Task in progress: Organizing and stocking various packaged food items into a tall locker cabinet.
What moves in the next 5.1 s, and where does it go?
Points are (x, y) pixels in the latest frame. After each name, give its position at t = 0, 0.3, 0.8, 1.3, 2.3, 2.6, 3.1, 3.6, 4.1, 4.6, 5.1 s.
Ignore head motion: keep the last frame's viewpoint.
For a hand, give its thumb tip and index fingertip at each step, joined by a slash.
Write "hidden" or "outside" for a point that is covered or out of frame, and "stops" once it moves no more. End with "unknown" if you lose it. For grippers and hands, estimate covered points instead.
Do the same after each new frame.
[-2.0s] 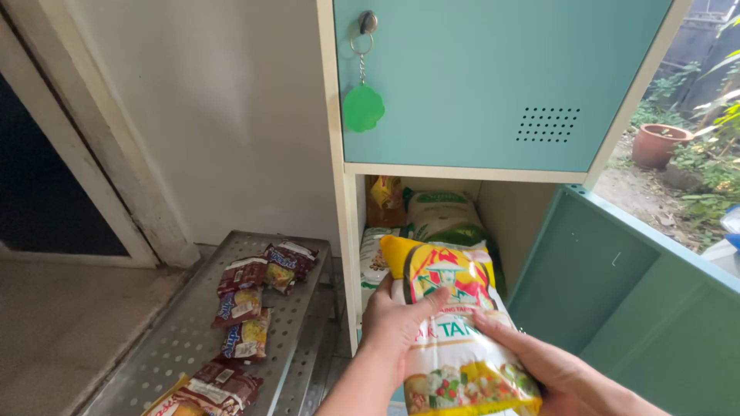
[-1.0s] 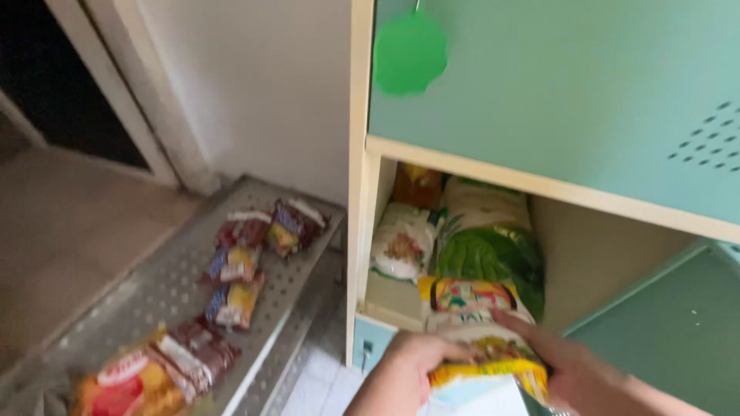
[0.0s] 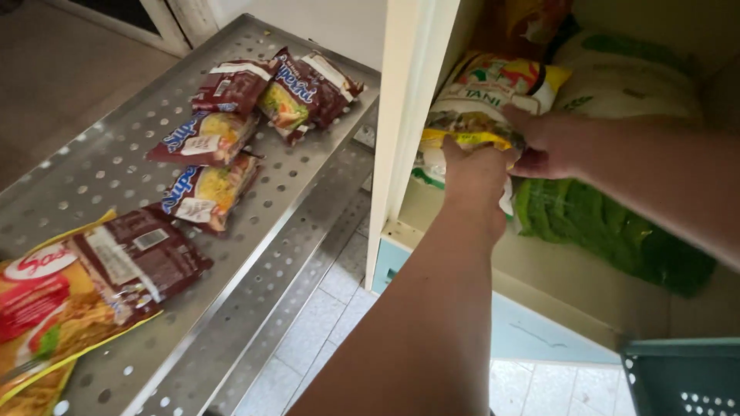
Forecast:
white and yellow Pak Tani flour bag: (488, 102) (496, 110) (473, 145) stops
pair of yellow Sasa seasoned flour packets: (52, 314) (52, 314) (52, 314) (52, 314) (52, 314) (52, 314) (52, 314) (37, 340) outside (30, 347) (14, 349)
left hand: (515, 150)/(443, 140) (476, 193)/(484, 149) (484, 250)/(467, 221) (322, 322)/(322, 275) outside outside outside outside outside outside outside/(7, 365)
right hand: (505, 104)/(515, 139) (470, 159)/(499, 124) (495, 218)/(505, 171) (354, 310)/(357, 260) outside outside (19, 397)/(47, 386) (109, 356)/(149, 365) outside (38, 413)/outside (3, 378)/(67, 365)

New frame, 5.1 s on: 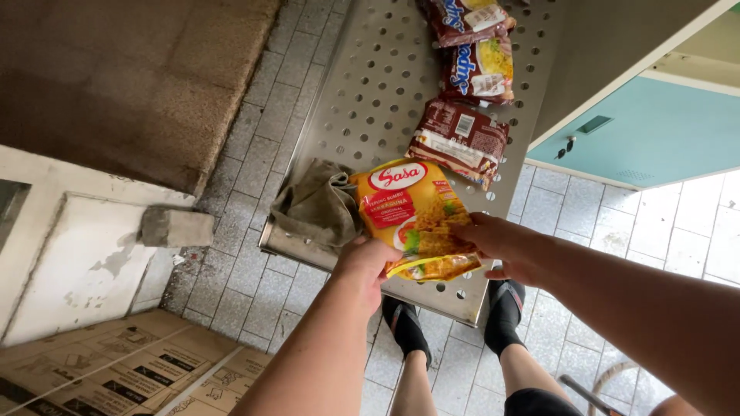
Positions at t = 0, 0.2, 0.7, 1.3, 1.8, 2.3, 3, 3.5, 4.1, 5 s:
pair of yellow Sasa seasoned flour packets: (414, 217) (426, 212) (459, 239) outside hidden hidden outside outside outside outside
left hand: (403, 250)/(389, 240) (409, 239)/(388, 226) (409, 264)/(402, 258) outside unknown
right hand: (455, 226)/(463, 217) (467, 216)/(468, 212) (516, 236)/(506, 245) outside unknown

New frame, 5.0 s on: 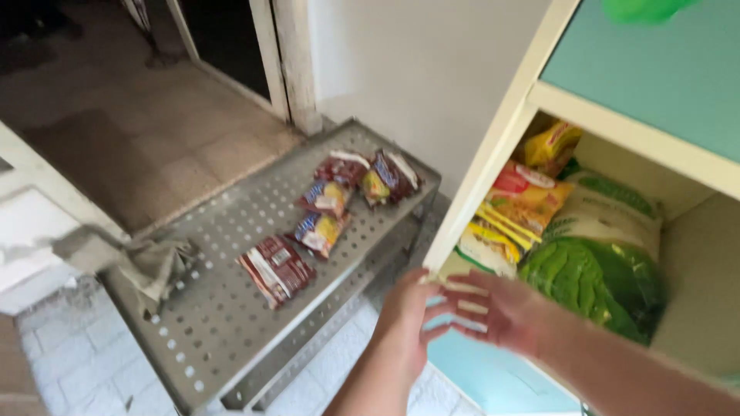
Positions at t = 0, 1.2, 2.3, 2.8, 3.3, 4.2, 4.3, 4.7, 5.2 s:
maroon Supermi noodle packet: (277, 269) (277, 269) (277, 269) (277, 269) (255, 280) (285, 261) (293, 274) (413, 352) (556, 348)
left hand: (430, 288)/(431, 265) (176, 311)/(219, 275) (118, 299)/(138, 276) (135, 329)/(155, 322) (164, 321)/(177, 318) (258, 237)/(269, 255) (276, 243)/(285, 260) (405, 326)/(408, 327) (523, 355)/(511, 340)
right hand: (474, 272)/(453, 277) (229, 320)/(211, 306) (200, 266)/(201, 268) (246, 291)/(267, 280) (226, 307)/(265, 258) (287, 263)/(270, 263) (298, 272)/(276, 273) (425, 354)/(416, 351) (575, 356)/(561, 357)

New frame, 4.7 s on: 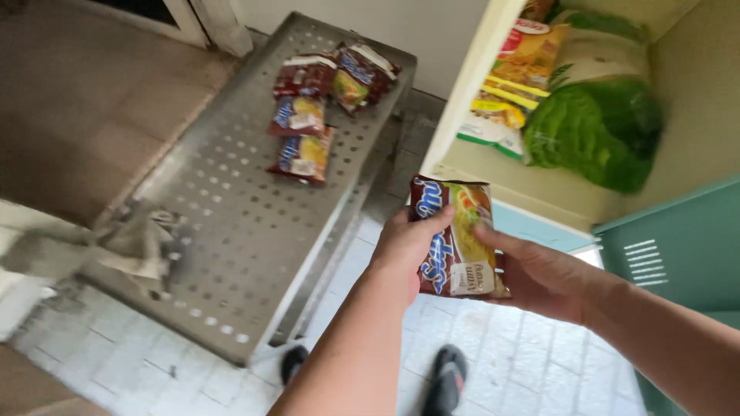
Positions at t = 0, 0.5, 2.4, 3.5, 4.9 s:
maroon Supermi noodle packet: (456, 238) (593, 194) (580, 175) (591, 188) (601, 170)
left hand: (447, 213)/(445, 214) (572, 203)/(545, 193) (539, 249)/(521, 230) (527, 262)/(511, 239) (577, 158)/(573, 156)
right hand: (481, 235)/(460, 236) (606, 190)/(589, 195) (607, 184)/(600, 172) (587, 205)/(573, 154) (610, 157)/(613, 150)

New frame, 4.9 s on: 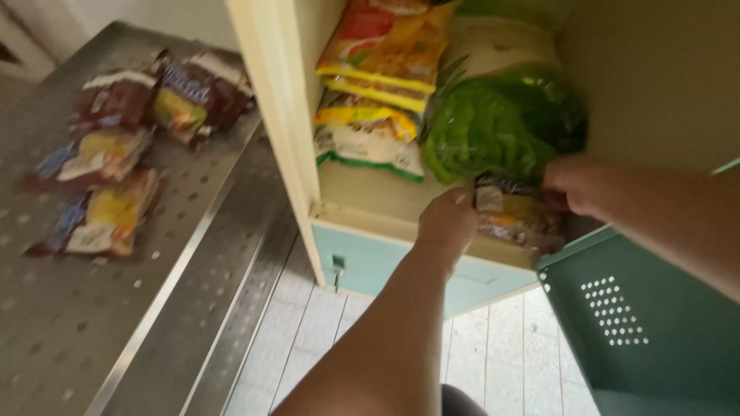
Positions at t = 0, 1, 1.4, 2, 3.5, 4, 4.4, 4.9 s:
maroon Supermi noodle packet: (517, 213) (511, 197) stops
maroon Supermi noodle packet: (183, 99) (183, 99) (183, 99) (183, 99) (183, 99) (183, 99) (161, 140) (147, 127)
large green and white rice bag: (503, 98) (507, 67) (498, 66) (508, 80) stops
left hand: (473, 209)/(475, 200) (463, 163)/(458, 150) (465, 138)/(455, 120) (418, 215)/(423, 192) outside outside outside/(8, 180) outside/(5, 218)
right hand: (537, 179)/(541, 170) (534, 158)/(513, 135) (507, 141)/(515, 117) (549, 186)/(511, 167) (52, 165)/(93, 140) (150, 114)/(183, 91) (149, 147)/(184, 134) (137, 92)/(161, 97)

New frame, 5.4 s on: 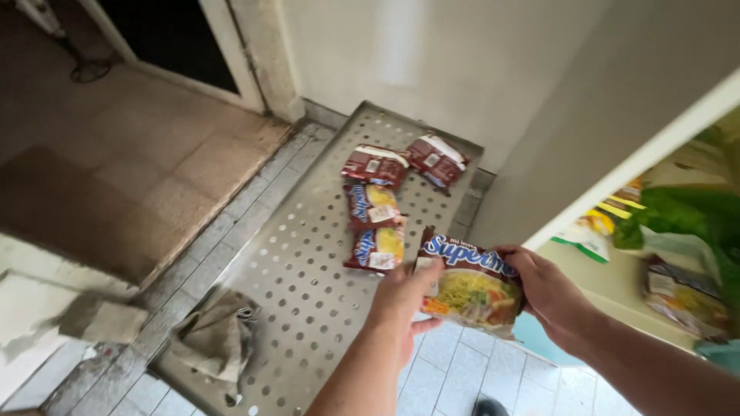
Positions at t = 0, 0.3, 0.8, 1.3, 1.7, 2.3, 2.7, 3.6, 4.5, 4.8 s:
maroon Supermi noodle packet: (469, 283) (578, 320) (738, 338) (707, 285) (710, 284) (733, 286) outside hidden hidden hidden
maroon Supermi noodle packet: (438, 161) (438, 161) (438, 161) (438, 161) (438, 161) (438, 161) (438, 161) (438, 161) (454, 166) (451, 173)
left hand: (430, 257)/(433, 268) (554, 310)/(537, 305) (737, 325)/(675, 312) (734, 336)/(689, 310) (693, 305)/(647, 291) (711, 313)/(698, 310) (702, 316)/(662, 307) (432, 265)/(417, 254) (407, 190)/(404, 184) (402, 199)/(403, 191)
right hand: (511, 259)/(489, 257) (626, 290)/(600, 295) outside/(716, 300) (718, 323)/(724, 267) (732, 318)/(728, 274) (738, 336)/(715, 309) outside/(708, 323) (491, 239)/(478, 227) (463, 176)/(462, 162) (452, 181)/(464, 186)

